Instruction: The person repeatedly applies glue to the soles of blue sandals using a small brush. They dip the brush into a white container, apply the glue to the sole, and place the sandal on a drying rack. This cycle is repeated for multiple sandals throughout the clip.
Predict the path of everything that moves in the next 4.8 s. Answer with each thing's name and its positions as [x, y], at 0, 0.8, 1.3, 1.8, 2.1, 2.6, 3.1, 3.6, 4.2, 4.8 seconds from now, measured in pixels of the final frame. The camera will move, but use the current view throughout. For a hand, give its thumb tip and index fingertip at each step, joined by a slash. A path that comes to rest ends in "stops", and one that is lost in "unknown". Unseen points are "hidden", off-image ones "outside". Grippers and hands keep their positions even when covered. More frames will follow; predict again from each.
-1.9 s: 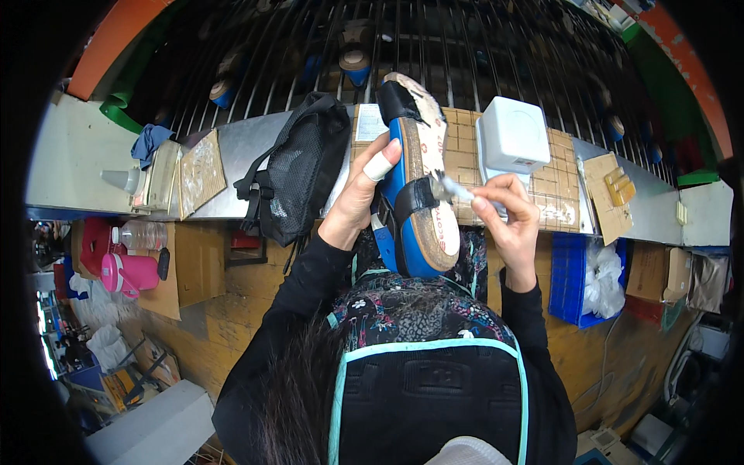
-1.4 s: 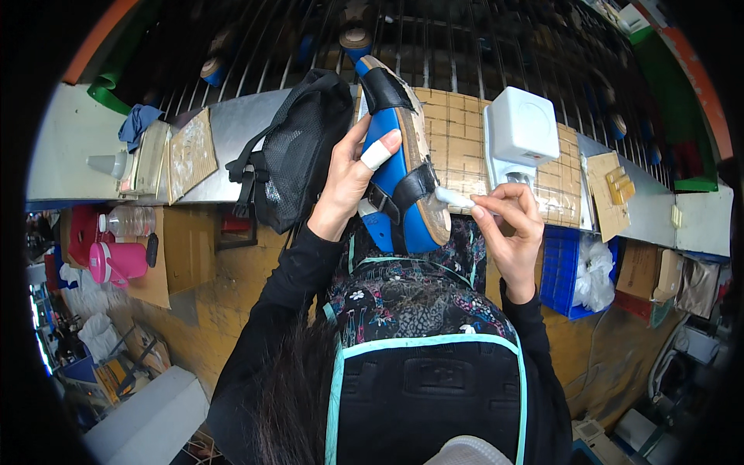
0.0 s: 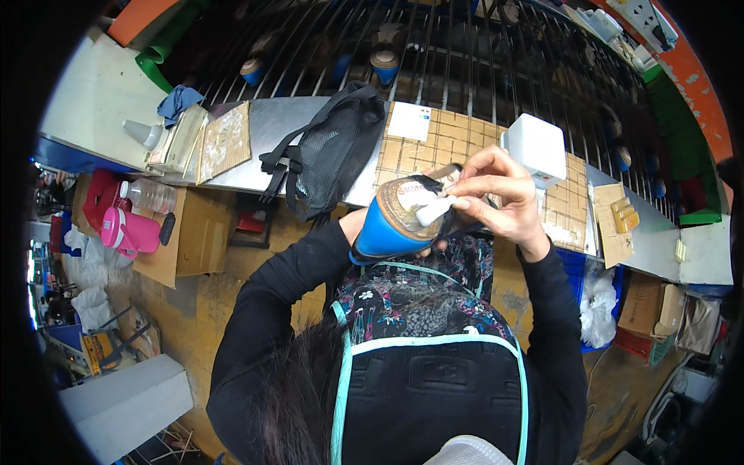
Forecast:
black-strapped sandal on blue last: [405, 213] [433, 191] [445, 156] [445, 156] [446, 154] [464, 156] [463, 108] [481, 94] stops
black-strapped sandal on blue last: [621, 156] [621, 156] [621, 156] [621, 156] [621, 156] [621, 156] [621, 156] [621, 156] [621, 156] [605, 140]
small white glue brush: [448, 203] [486, 177] [484, 190] [482, 197] [485, 200] [530, 113] [593, 220] [580, 229] [615, 191] [608, 147]
left hand: [416, 177]/[450, 194] [415, 146]/[448, 164] [434, 132]/[442, 125] [441, 136]/[444, 126] [439, 137]/[444, 128] [424, 140]/[454, 138] [435, 100]/[473, 117] [449, 88]/[480, 100] [430, 96]/[454, 106] [413, 118]/[442, 120]
right hand: [456, 205]/[452, 188] [495, 190]/[500, 178] [488, 200]/[492, 189] [486, 201]/[488, 190] [488, 206]/[490, 195] [528, 124]/[536, 115] [601, 225]/[602, 219] [591, 233]/[591, 227] [620, 188]/[604, 187] [599, 154]/[610, 145]

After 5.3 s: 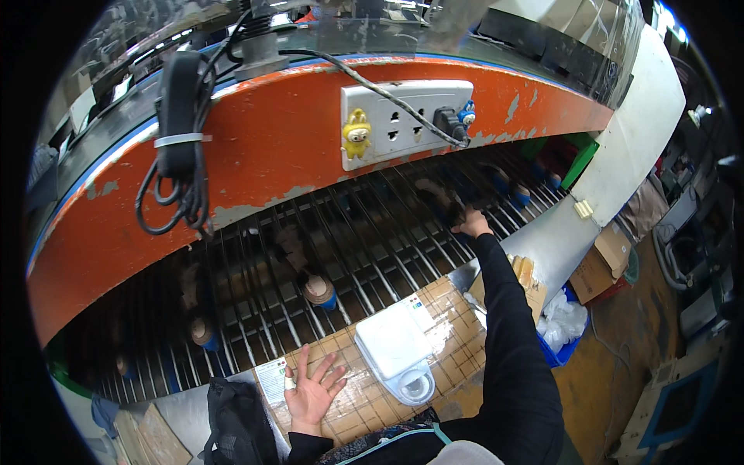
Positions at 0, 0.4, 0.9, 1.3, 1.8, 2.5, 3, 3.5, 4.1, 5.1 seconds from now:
black-strapped sandal on blue last: [451, 209] [469, 220] [382, 367] [323, 425] [344, 439] [260, 440] [243, 462] [293, 441] [318, 436] [316, 439]
small white glue brush: [465, 221] [495, 194] [507, 363] [363, 403] [357, 381] [443, 372] [437, 371] [444, 377] [365, 422] [342, 399]
left hand: [283, 368]/[304, 346] [292, 364]/[311, 343] [319, 403]/[341, 360] [294, 430]/[334, 409] [300, 432]/[348, 410] outside/[226, 412] [280, 462]/[192, 427] [242, 436]/[236, 400] [322, 428]/[309, 430] [323, 433]/[318, 442]
right hand: [452, 231]/[466, 205] [475, 207]/[492, 207] [448, 406]/[477, 375] [349, 440]/[357, 414] [337, 414]/[354, 397] [449, 374]/[451, 372] [442, 371]/[447, 368] [446, 372]/[447, 379] [366, 425]/[363, 415] [350, 400]/[347, 391]

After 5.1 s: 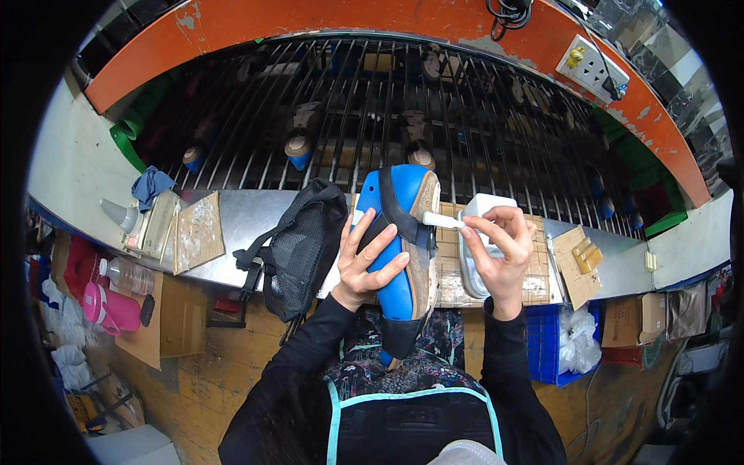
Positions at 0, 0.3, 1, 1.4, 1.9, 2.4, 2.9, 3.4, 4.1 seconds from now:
small white glue brush: [458, 224] [471, 206] [462, 233] [469, 228] [473, 226] [448, 285] [442, 259] [447, 249] [452, 262]
left hand: [405, 261]/[408, 257] [409, 261]/[413, 257] [408, 253]/[415, 246] [412, 255]/[421, 248] [414, 255]/[415, 243] [401, 244]/[395, 237] [396, 255]/[399, 251] [395, 254]/[400, 250] [398, 249]/[403, 245]
right hand: [463, 230]/[469, 218] [473, 215]/[480, 204] [469, 239]/[473, 226] [477, 236]/[481, 223] [474, 236]/[480, 224] [450, 289]/[450, 278] [445, 268]/[452, 257] [448, 261]/[459, 249] [455, 268]/[459, 257]

